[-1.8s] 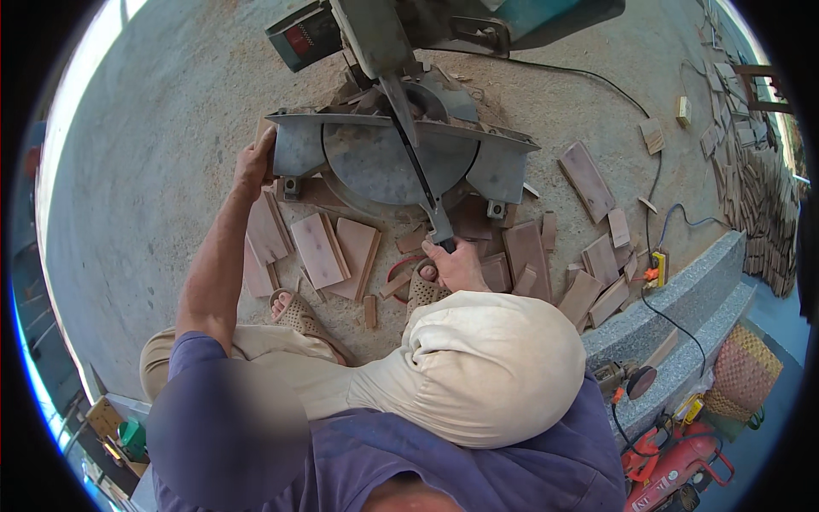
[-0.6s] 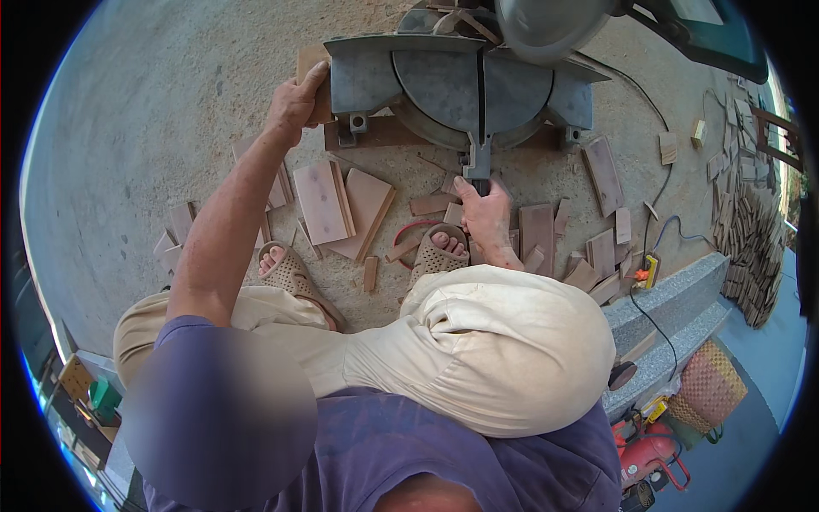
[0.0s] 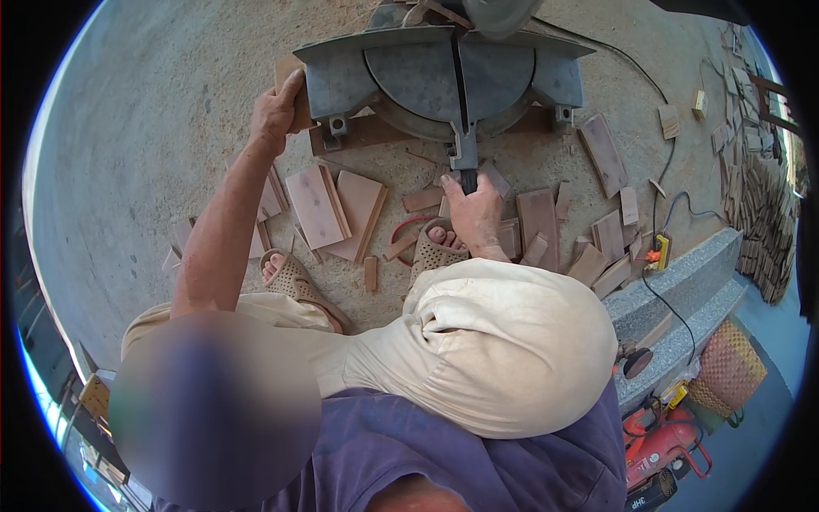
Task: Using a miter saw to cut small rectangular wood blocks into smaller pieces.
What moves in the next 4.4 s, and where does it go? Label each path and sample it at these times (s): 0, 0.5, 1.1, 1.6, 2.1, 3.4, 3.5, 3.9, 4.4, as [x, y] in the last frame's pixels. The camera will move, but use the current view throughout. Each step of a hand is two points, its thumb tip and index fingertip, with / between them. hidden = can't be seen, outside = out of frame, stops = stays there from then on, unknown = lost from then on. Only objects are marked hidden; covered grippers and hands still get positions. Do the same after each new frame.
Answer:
miter saw: [453, 45] [453, 44] [453, 70] [453, 61] [455, 60] [455, 51] [457, 45] [458, 41] [472, 22]
left hand: [302, 71]/[305, 91] [301, 70]/[304, 88] [297, 70]/[301, 85] [299, 69]/[300, 87] [301, 70]/[300, 85] [302, 67]/[303, 84] [301, 68]/[301, 87] [290, 114]/[267, 117] [263, 202]/[248, 199]
right hand: [447, 183]/[460, 184] [447, 179]/[460, 179] [444, 177]/[454, 182] [443, 181]/[451, 180] [451, 185]/[444, 183] [450, 183]/[449, 184] [449, 183]/[447, 184] [449, 175]/[451, 181] [467, 197]/[475, 191]

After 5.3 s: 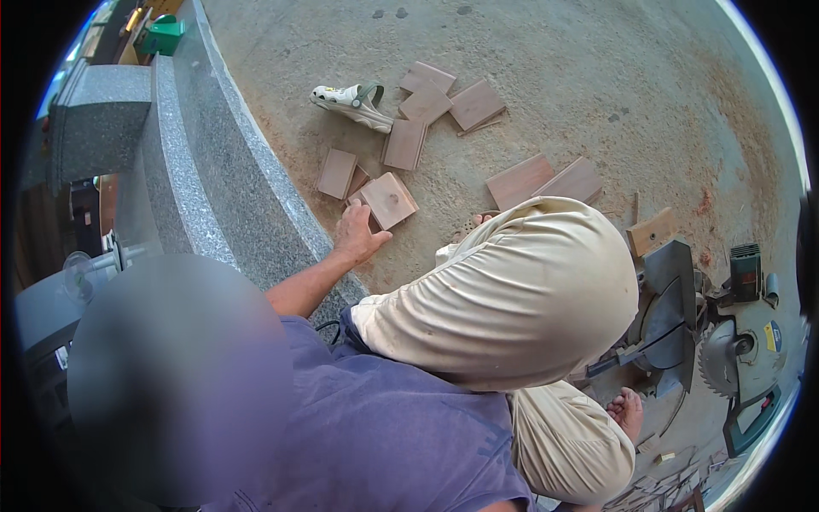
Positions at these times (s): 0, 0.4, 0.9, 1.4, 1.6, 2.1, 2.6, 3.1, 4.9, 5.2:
square wood block with a knot: [389, 200] [412, 183] [622, 185] [562, 204] [499, 200] [409, 226] [410, 219] [410, 219] hidden hidden
short pale wood block: [425, 105] [425, 105] [425, 105] [425, 105] [425, 105] [425, 105] [425, 105] [446, 93] [585, 251] [603, 390]
left hand: [386, 233]/[368, 216] [410, 216]/[396, 170] [611, 154]/[624, 201] [563, 195]/[566, 224] [502, 205]/[506, 214] [411, 256]/[402, 221] [446, 202]/[434, 180] [450, 114]/[439, 92] [569, 203]/[564, 207] [565, 168]/[551, 156]
right hand: [629, 392]/[622, 391] [608, 391]/[606, 385] [621, 319]/[616, 303] [551, 233]/[559, 206] [521, 235]/[521, 212] [505, 252]/[503, 229] [514, 258]/[515, 236] [509, 177]/[510, 161] [599, 256]/[596, 255] [607, 402]/[615, 390]

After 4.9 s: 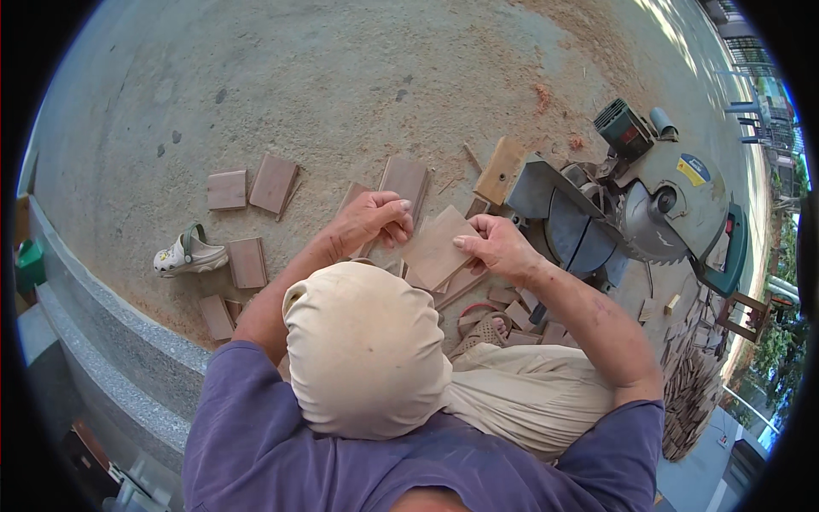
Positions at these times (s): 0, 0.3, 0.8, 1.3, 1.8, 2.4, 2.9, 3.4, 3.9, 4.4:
short pale wood block: [442, 247] [542, 354] [542, 319] [503, 321] [558, 288] [572, 268] [563, 228] [565, 224] stops
brown grained wood board: [404, 186] [404, 186] [415, 223] [477, 249] [603, 249] [650, 270] stops
left hand: [402, 212]/[402, 216] [383, 175]/[365, 174] [403, 185]/[395, 178] [414, 186]/[412, 181] [532, 221]/[525, 215] [528, 221]/[517, 241] [545, 234]/[541, 229] [536, 240]/[531, 232] [536, 231]/[530, 228] [533, 227]/[540, 220]
right hand: [458, 240]/[459, 236] [554, 359]/[558, 340] [558, 316]/[555, 312] [517, 321]/[511, 314] [562, 302]/[556, 297] [568, 289]/[571, 280] [572, 259]/[590, 248] [559, 255]/[582, 235] [562, 245]/[586, 226] [558, 244]/[574, 230]

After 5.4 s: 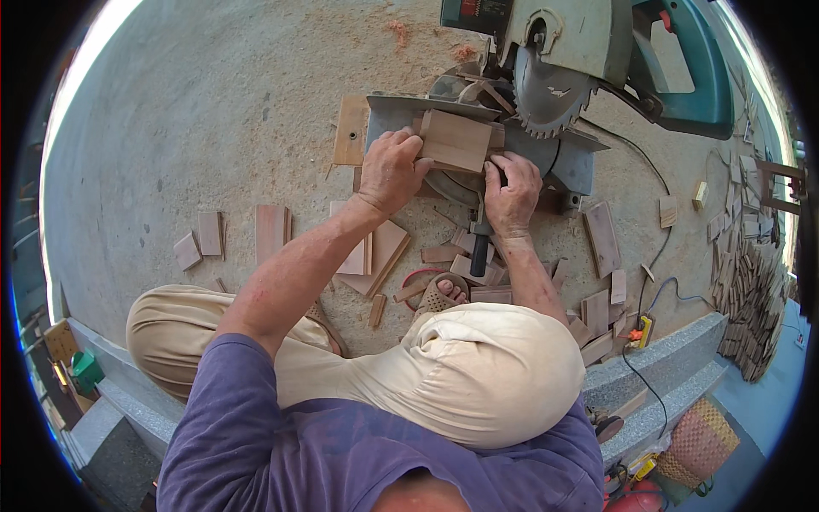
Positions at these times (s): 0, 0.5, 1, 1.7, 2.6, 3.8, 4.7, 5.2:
brown grained wood board: [491, 141] [451, 155] [447, 159] [444, 162] [487, 163] [509, 159] [505, 157] [500, 158]
left hand: [428, 169]/[415, 154] [423, 174]/[414, 158] [425, 157]/[418, 169] [413, 145]/[434, 160] [446, 143]/[446, 167] [445, 147]/[443, 168] [453, 146]/[451, 168] [453, 144]/[452, 169]
right hand: [485, 169]/[497, 153] [469, 166]/[476, 142] [467, 167]/[472, 143] [468, 166]/[471, 144] [702, 119]/[687, 104] [498, 117]/[502, 94] [508, 100]/[506, 85] [661, 54]/[647, 38]

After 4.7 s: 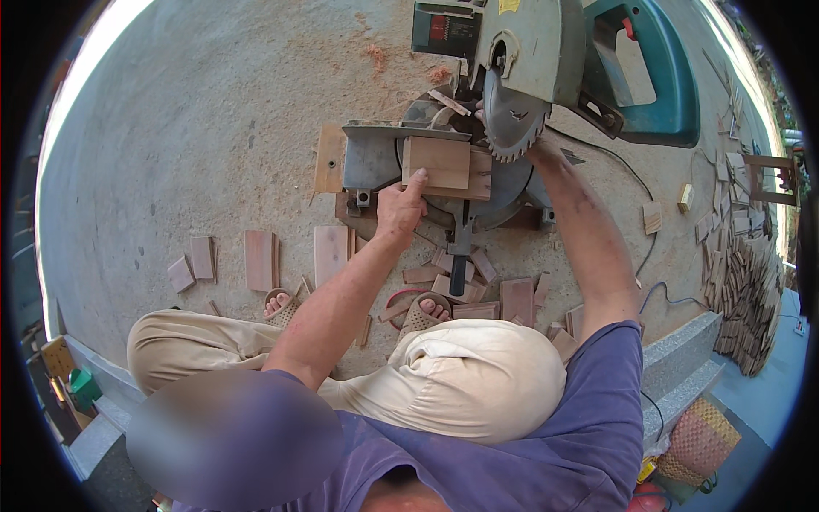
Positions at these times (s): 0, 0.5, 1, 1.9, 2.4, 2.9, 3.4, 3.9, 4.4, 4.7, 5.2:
miter saw: [484, 122] [484, 122] [484, 132] [479, 146] [480, 150] [481, 149] [483, 131] [481, 125] [491, 125] [494, 121] [487, 113]
short pale wood block: [438, 163] [440, 158] [444, 156] [448, 153] [443, 153] [446, 151] [467, 153] [320, 173] [303, 264] stops
brown grained wood board: [473, 179] [472, 179] [472, 180] [450, 186] [446, 189] [447, 188] [456, 189] [286, 210] [160, 292] stops
left hand: [427, 169]/[427, 190] [427, 167]/[428, 191] [429, 165]/[429, 190] [431, 166]/[428, 195] [428, 165]/[425, 194] [429, 163]/[427, 190] [443, 165]/[433, 193] [291, 174]/[282, 184] [189, 255]/[194, 268] [256, 259]/[247, 258] [250, 258]/[249, 258]
right hand: [480, 120]/[478, 105] [629, 60]/[616, 45] [648, 31]/[628, 36] [636, 171]/[624, 139] [629, 176]/[619, 143] [616, 202]/[611, 166] [660, 141]/[645, 114] [660, 11]/[634, 35] [671, 9]/[644, 31] [675, 10]/[645, 30] [650, 4]/[633, 12]

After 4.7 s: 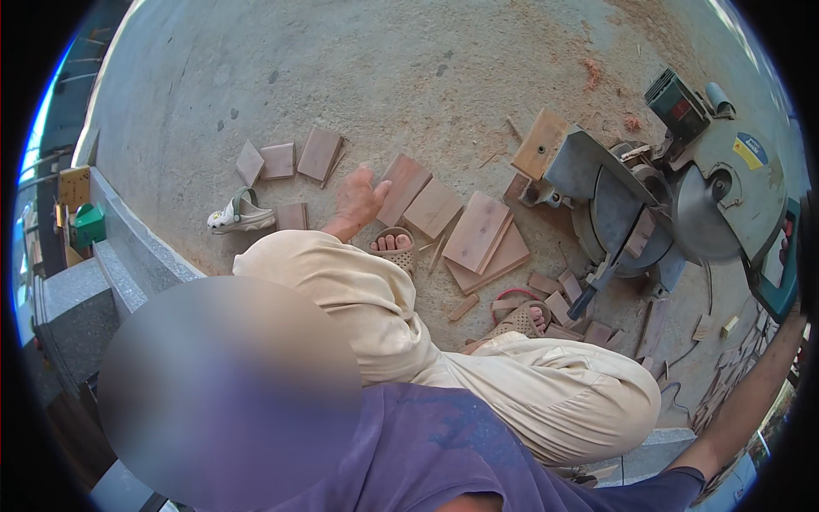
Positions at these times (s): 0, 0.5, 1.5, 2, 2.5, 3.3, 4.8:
reddish wood board: [402, 188] [392, 187] [573, 228] [555, 232] [539, 232] [566, 228] [606, 200]
narrow wood offcut: [641, 233] [641, 233] [641, 233] [641, 233] [641, 233] [647, 293] hidden
left hand: [384, 185]/[372, 179] [392, 183]/[386, 182] [545, 176]/[531, 176] [530, 253]/[542, 230] [524, 232]/[523, 224] [521, 231]/[521, 223] [462, 196]/[459, 192]

